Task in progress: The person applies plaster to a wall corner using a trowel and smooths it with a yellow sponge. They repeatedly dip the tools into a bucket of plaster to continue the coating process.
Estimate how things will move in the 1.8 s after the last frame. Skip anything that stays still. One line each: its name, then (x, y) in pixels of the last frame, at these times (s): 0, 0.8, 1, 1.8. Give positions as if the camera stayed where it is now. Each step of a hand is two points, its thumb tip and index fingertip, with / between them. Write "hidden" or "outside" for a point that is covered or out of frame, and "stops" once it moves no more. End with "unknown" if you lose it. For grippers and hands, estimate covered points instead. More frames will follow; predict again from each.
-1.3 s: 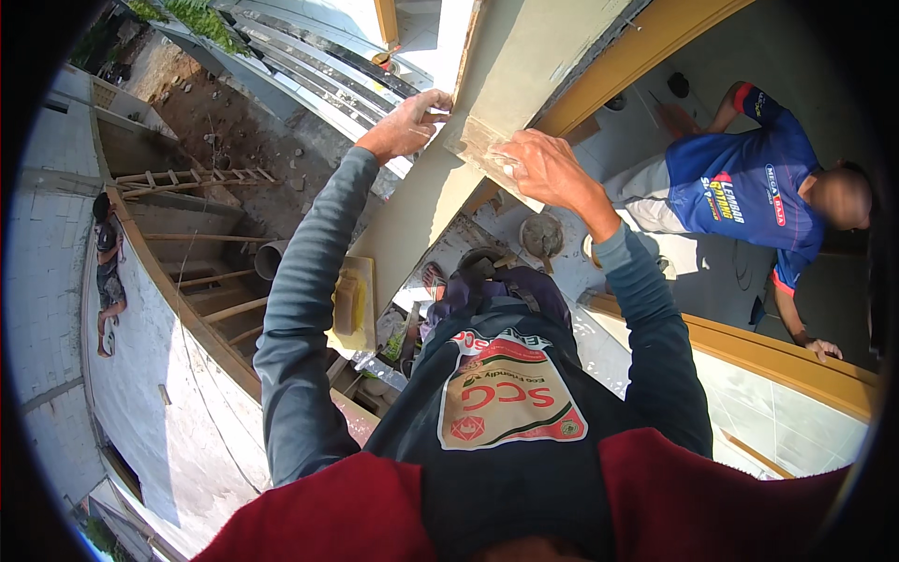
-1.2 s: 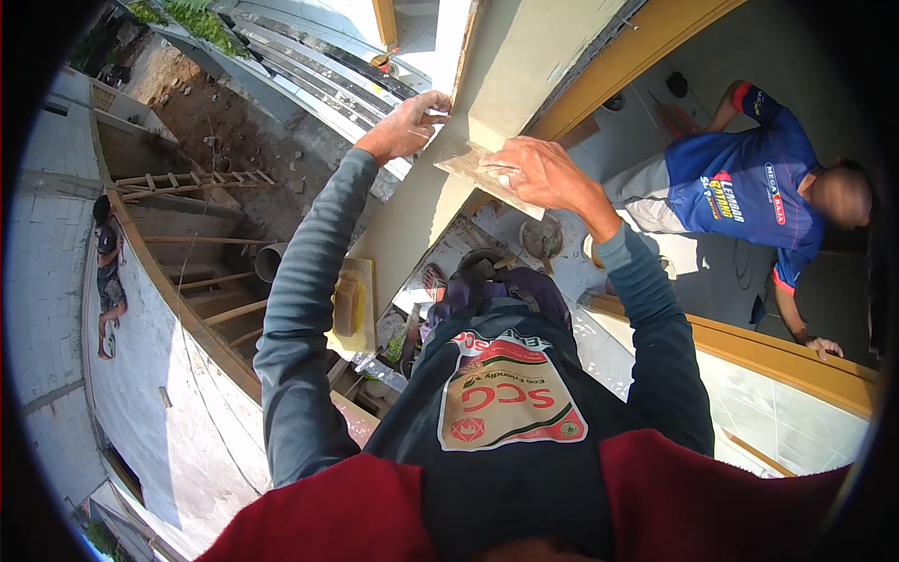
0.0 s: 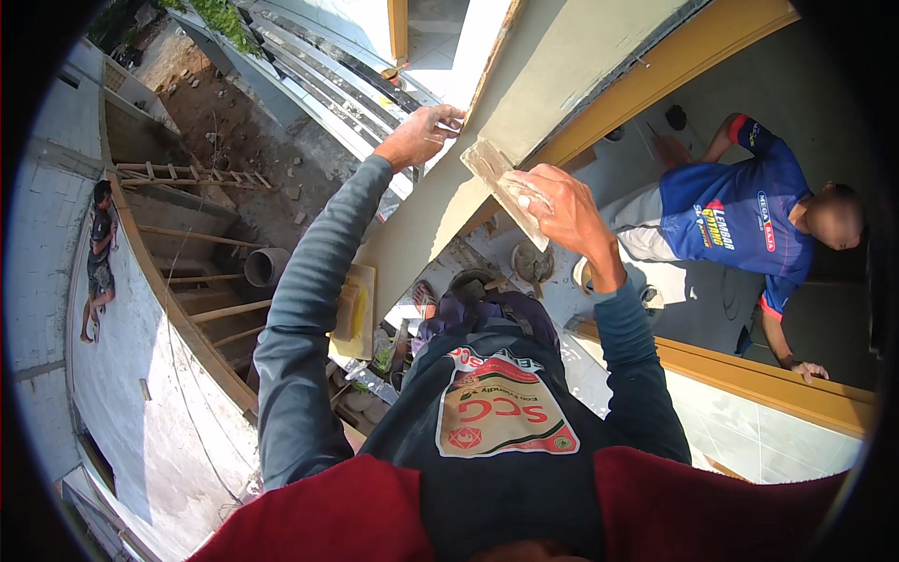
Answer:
rectangular plastering trowel: (504, 192) (556, 183) (584, 180) (559, 252)
left hand: (441, 135)/(464, 119) (402, 168)/(413, 140) (398, 189)/(412, 158) (338, 345)/(304, 317)
right hand: (531, 205)/(515, 179) (584, 209)/(559, 166) (622, 218)/(587, 165) (587, 250)/(558, 237)

